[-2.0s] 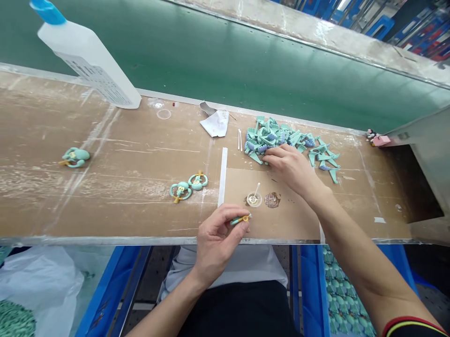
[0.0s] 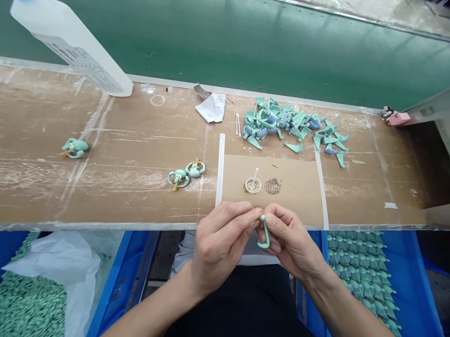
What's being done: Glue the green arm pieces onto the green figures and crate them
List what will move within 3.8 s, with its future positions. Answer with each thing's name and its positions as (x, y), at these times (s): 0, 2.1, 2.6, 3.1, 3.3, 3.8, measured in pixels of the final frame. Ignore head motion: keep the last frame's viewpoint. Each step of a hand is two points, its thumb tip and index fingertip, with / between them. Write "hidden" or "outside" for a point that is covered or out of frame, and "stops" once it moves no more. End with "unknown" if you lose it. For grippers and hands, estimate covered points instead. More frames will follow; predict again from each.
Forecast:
green figure with looped arms: (254, 224) (397, 134) (393, 133) stops
green and blue limb piece: (265, 234) (379, 133) stops
green figure with looped arms: (179, 178) (179, 178) (173, 181) (152, 178) (159, 184) (205, 198)
left hand: (252, 222)/(268, 216) (181, 198)/(192, 185) (170, 177)/(166, 169) (168, 185)/(147, 169) (159, 188)/(152, 173) (197, 198)/(207, 196)
right hand: (265, 215)/(270, 232) (393, 123)/(395, 130) (301, 177)/(297, 171) (256, 177)/(255, 176) (252, 175)/(250, 168) (257, 182)/(256, 189)

